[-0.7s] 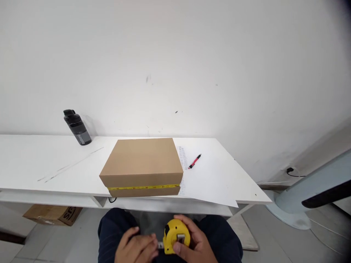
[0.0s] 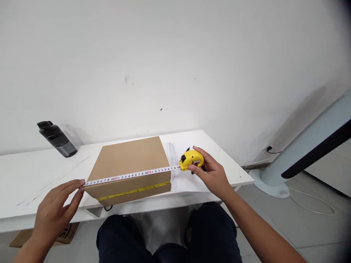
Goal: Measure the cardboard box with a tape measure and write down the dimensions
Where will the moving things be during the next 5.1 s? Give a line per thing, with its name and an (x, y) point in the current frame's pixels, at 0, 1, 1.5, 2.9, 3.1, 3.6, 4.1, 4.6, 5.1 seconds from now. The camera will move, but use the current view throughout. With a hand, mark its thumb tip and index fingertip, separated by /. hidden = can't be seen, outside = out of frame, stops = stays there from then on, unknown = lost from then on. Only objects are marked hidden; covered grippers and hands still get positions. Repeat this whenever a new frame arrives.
cardboard box with yellow tape: (131, 169) (131, 169) (131, 169) (131, 169) (131, 169) (131, 169) (136, 177) (148, 176) (146, 175)
yellow tape measure: (191, 160) (186, 156) (181, 157) (204, 217) (191, 220) (178, 212) (182, 205) (186, 185) (185, 231)
left hand: (81, 190)/(83, 182) (88, 192)/(87, 184) (86, 192)/(87, 184) (141, 226)/(144, 228) (175, 231)/(175, 228) (107, 218)/(90, 205) (110, 218)/(94, 196) (129, 207)/(108, 186) (161, 257)/(163, 227)
right hand: (188, 166)/(190, 150) (183, 162)/(182, 147) (179, 163)/(178, 147) (201, 227)/(204, 195) (189, 235)/(189, 202) (179, 218)/(182, 181) (180, 209)/(180, 176) (186, 187)/(195, 158) (185, 241)/(186, 195)

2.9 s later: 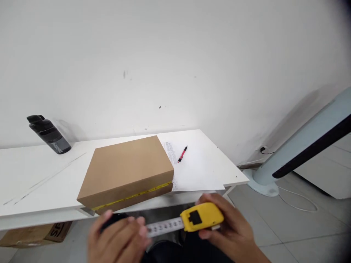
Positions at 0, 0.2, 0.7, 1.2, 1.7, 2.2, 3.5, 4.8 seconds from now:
cardboard box with yellow tape: (128, 173) (128, 173) (128, 173) (133, 176) (145, 176) stops
yellow tape measure: (202, 217) (188, 220) (174, 211) (179, 204) (183, 184) (183, 233) (135, 241) (132, 219)
left hand: (137, 227)/(140, 229) (172, 232)/(172, 229) (101, 218)/(83, 205) (104, 218)/(87, 196) (125, 207)/(102, 185) (158, 261)/(161, 229) (108, 148)/(114, 146) (117, 151)/(119, 152)
right hand: (199, 227)/(202, 195) (186, 235)/(186, 201) (176, 218)/(179, 179) (177, 208)/(177, 175) (184, 186)/(192, 156) (184, 243)/(185, 196) (126, 248)/(120, 234) (127, 221)/(127, 211)

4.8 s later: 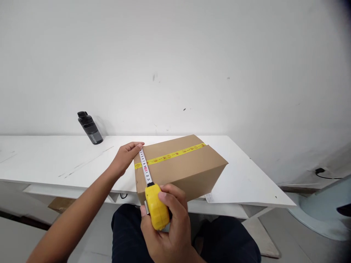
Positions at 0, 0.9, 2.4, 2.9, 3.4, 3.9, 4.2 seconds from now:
cardboard box with yellow tape: (177, 168) (177, 168) (177, 168) (163, 168) (135, 145) stops
yellow tape measure: (157, 207) (163, 209) hidden (253, 207) (218, 206) (212, 171) (197, 146)
left hand: (144, 144)/(144, 146) (145, 144)/(142, 154) unknown
right hand: (154, 207)/(158, 196) (157, 219)/(168, 191) unknown

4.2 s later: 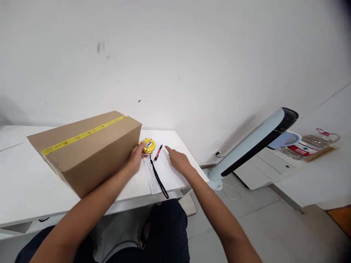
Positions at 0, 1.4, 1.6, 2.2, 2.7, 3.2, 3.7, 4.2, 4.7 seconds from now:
yellow tape measure: (148, 145) (121, 143) (125, 144) (125, 144) (126, 144) stops
red and black pen: (158, 153) (149, 161) (146, 163) (143, 167) (142, 168) stops
left hand: (145, 141)/(147, 145) (116, 139)/(124, 142) (120, 138)/(126, 144) (121, 138)/(127, 145) (121, 138)/(127, 145) stops
right hand: (170, 156)/(165, 148) (137, 155)/(136, 161) (133, 163)/(136, 162) (134, 172)/(135, 175) stops

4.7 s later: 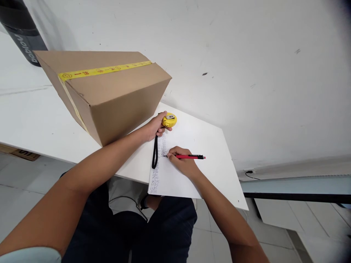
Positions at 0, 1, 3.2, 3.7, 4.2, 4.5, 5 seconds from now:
yellow tape measure: (169, 120) (169, 121) hidden hidden outside outside hidden
red and black pen: (185, 156) (187, 158) (194, 144) stops
left hand: (166, 111)/(169, 122) (167, 112)/(169, 122) (2, 60)/(7, 97) (28, 86)/(72, 89) unknown

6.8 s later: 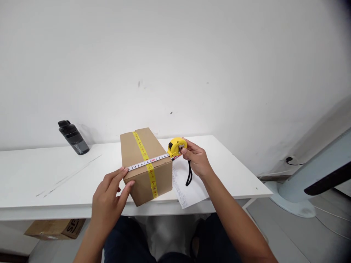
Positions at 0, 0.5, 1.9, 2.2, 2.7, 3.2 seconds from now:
cardboard box with yellow tape: (146, 166) (146, 166) (146, 166) (146, 166) (146, 166) (141, 160)
yellow tape measure: (177, 148) (178, 148) (204, 206) (200, 207) (199, 212) (194, 217)
left hand: (130, 181)/(127, 169) (128, 180)/(126, 174) (183, 205)/(190, 202) (175, 204)/(184, 203) (186, 223)/(189, 212) (171, 162)/(163, 157)
right hand: (181, 149)/(181, 139) (182, 150)/(181, 140) (212, 205)/(200, 190) (201, 209)/(197, 194) (204, 209)/(193, 200) (198, 212)/(191, 217)

